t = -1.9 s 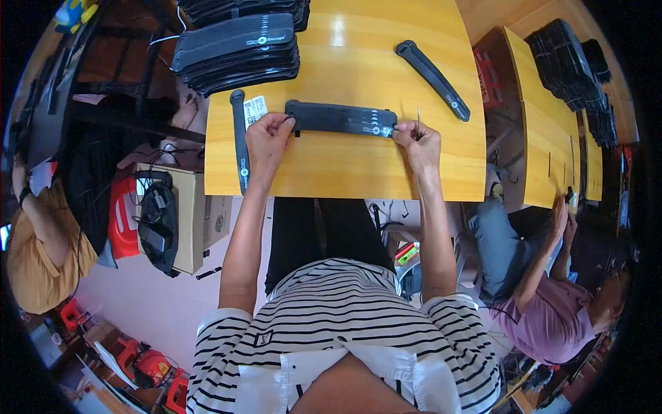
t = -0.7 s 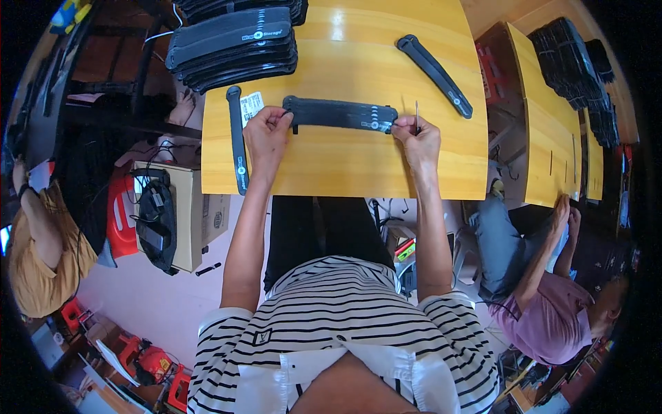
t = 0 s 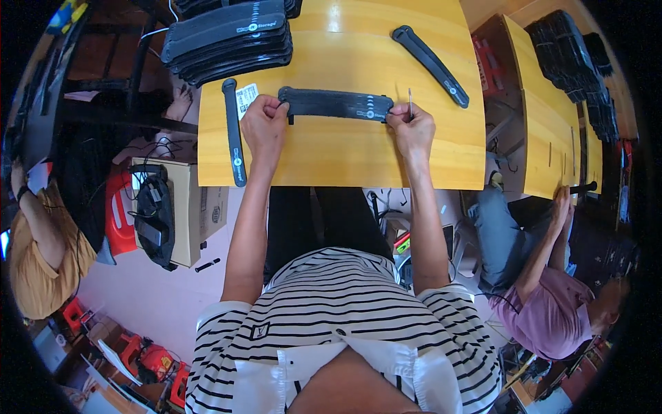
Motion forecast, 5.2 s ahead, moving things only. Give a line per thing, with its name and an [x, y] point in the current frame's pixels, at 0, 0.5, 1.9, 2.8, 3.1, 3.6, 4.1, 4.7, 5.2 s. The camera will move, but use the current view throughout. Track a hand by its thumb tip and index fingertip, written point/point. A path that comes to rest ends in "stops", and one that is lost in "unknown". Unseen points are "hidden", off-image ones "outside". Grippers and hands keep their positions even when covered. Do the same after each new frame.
orange-handled screwdriver: [411, 108] [410, 101] [358, 223] [372, 210] [371, 205] [367, 194] [361, 172] [362, 191] [362, 207]
stack of black straps with white logo: [234, 132] [234, 132] [272, 168] [248, 128] [246, 136] [250, 167] [269, 194] [253, 159] [277, 138]
black strap with white logo: [337, 109] [336, 108] [319, 159] stops
left hand: [285, 106]/[278, 108] [283, 99]/[275, 101] [314, 195]/[327, 187] [337, 173]/[335, 149] [340, 176]/[337, 150] [345, 170]/[335, 151] [337, 168]/[325, 159] [330, 172]/[320, 162] [332, 174]/[334, 169]
right hand: [391, 115]/[393, 113] [389, 111]/[394, 110] [340, 205]/[334, 199] [370, 211]/[368, 169] [369, 210]/[368, 165] [370, 193]/[367, 159] [358, 180]/[362, 144] [367, 192]/[348, 169] [370, 203]/[348, 186]

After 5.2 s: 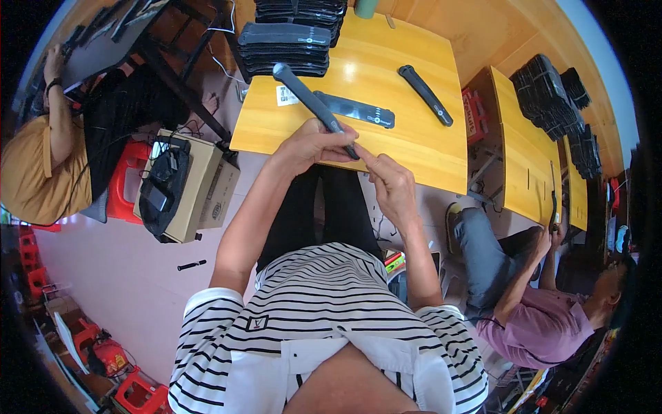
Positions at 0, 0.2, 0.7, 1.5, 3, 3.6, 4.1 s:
orange-handled screwdriver: [369, 167] [369, 172] [377, 174] [390, 178] [428, 62] [448, 29] hidden
stack of black straps with white logo: [316, 107] [328, 96] [363, 96] [382, 130] [388, 119] [374, 127] [268, 116]
black strap with white logo: hidden hidden hidden hidden [400, 96] [420, 64] [492, 65]
left hand: [351, 135]/[351, 138] [363, 148]/[357, 156] [357, 159]/[355, 166] [361, 169]/[356, 186] [376, 154]/[373, 175] [344, 168]/[337, 191] [260, 144]/[264, 159]
right hand: [375, 168]/[361, 147] [373, 163]/[365, 143] [374, 168]/[361, 153] [368, 174]/[379, 176] [423, 65]/[424, 68] [441, 34]/[445, 34] [501, 32]/[503, 35]

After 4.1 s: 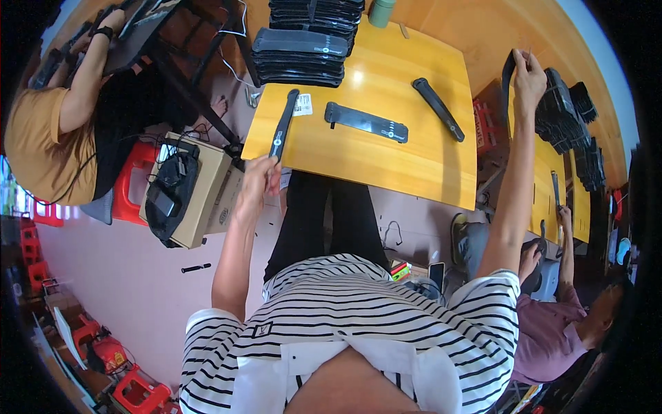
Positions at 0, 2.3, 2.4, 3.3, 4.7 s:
orange-handled screwdriver: hidden [421, 143] [421, 143] [421, 143] [402, 178]
black strap with white logo: [507, 83] [366, 133] stops
left hand: [273, 155]/[277, 171] [328, 120]/[324, 120] [328, 120]/[324, 120] [327, 119]/[323, 120] [360, 189]/[361, 196]
right hand: [517, 51]/[518, 53] [405, 146]/[407, 145] [405, 146]/[406, 145] [404, 145]/[406, 145] [408, 162]/[399, 161]

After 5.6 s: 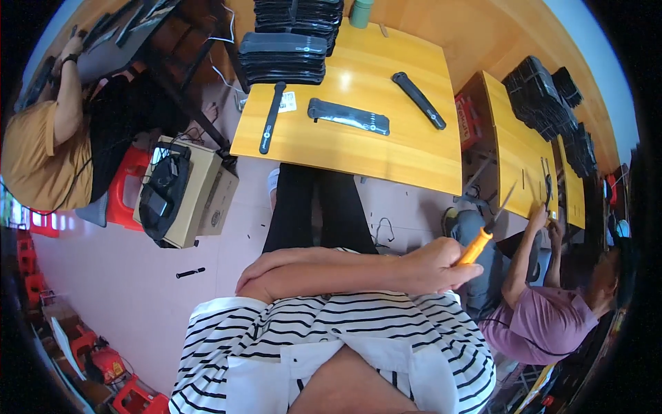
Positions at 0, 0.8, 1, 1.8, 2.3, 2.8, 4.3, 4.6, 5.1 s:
orange-handled screwdriver: [483, 234] [405, 170] [402, 167] [389, 174] [399, 175] [360, 175] [323, 170] stops
stack of black straps with white logo: [272, 118] [272, 118] [272, 118] [272, 118] [269, 112] [274, 136] [257, 125] [259, 119] [258, 116]
left hand: [477, 268]/[448, 285] [380, 254]/[373, 260] [491, 340]/[497, 343] [487, 351]/[490, 356] [279, 134]/[271, 131] [282, 149]/[281, 146] [292, 137]/[296, 130] [299, 140]/[300, 131] unknown
right hand: [434, 255]/[402, 263] [409, 174]/[383, 191] [413, 166]/[393, 179] [393, 166]/[375, 181] [392, 173]/[387, 168] [348, 180]/[347, 175] [330, 176]/[318, 149] [331, 173]/[317, 148] [331, 170]/[318, 147]

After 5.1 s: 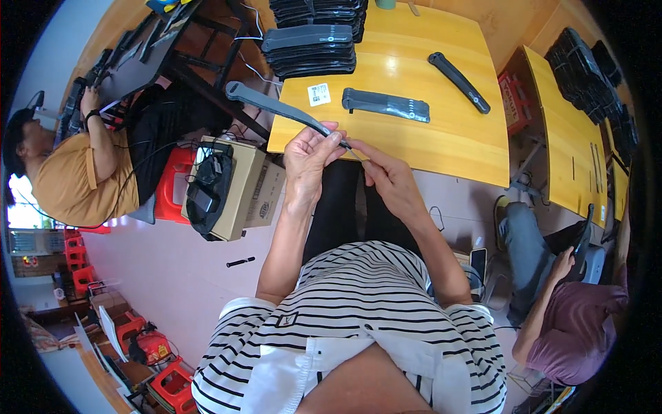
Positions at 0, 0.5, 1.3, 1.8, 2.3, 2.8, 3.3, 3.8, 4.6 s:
stack of black straps with white logo: [290, 112] [289, 109] [291, 108] [292, 112] [291, 112] [290, 112] [289, 112] [296, 127] [309, 136]
right hand: [368, 165]/[353, 141] [366, 165]/[351, 141] [370, 166]/[355, 144] [366, 167]/[351, 143] [367, 167]/[352, 142] [366, 168]/[351, 144] [371, 168]/[355, 145] [372, 169]/[359, 141] [382, 163]/[377, 134]

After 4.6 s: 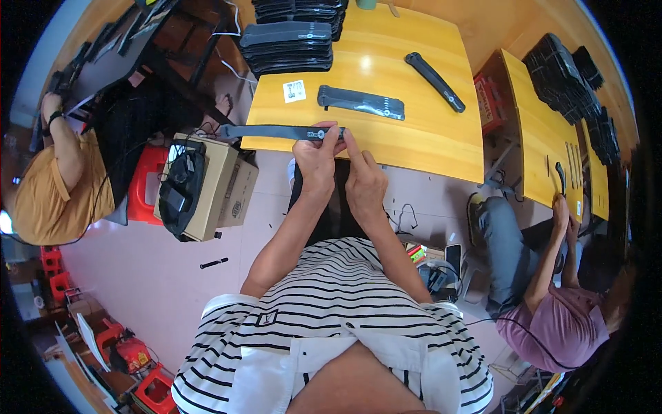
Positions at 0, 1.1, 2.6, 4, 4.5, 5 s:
orange-handled screwdriver: hidden hidden [394, 147] [413, 170] [460, 106] hidden
stack of black straps with white logo: [281, 131] [297, 108] [364, 111] [410, 137] [415, 142] [403, 128]
black strap with white logo: hidden hidden hidden hidden [434, 124] [453, 66]
left hand: [335, 127]/[333, 122] [333, 134]/[335, 138] [357, 149]/[351, 169] [394, 179]/[383, 197] [400, 160]/[393, 185] [370, 172]/[364, 196]
right hand: [354, 159]/[349, 130] [362, 159]/[342, 142] [378, 153]/[373, 148] [400, 176]/[405, 188] [447, 103]/[449, 122] [467, 36]/[472, 42]

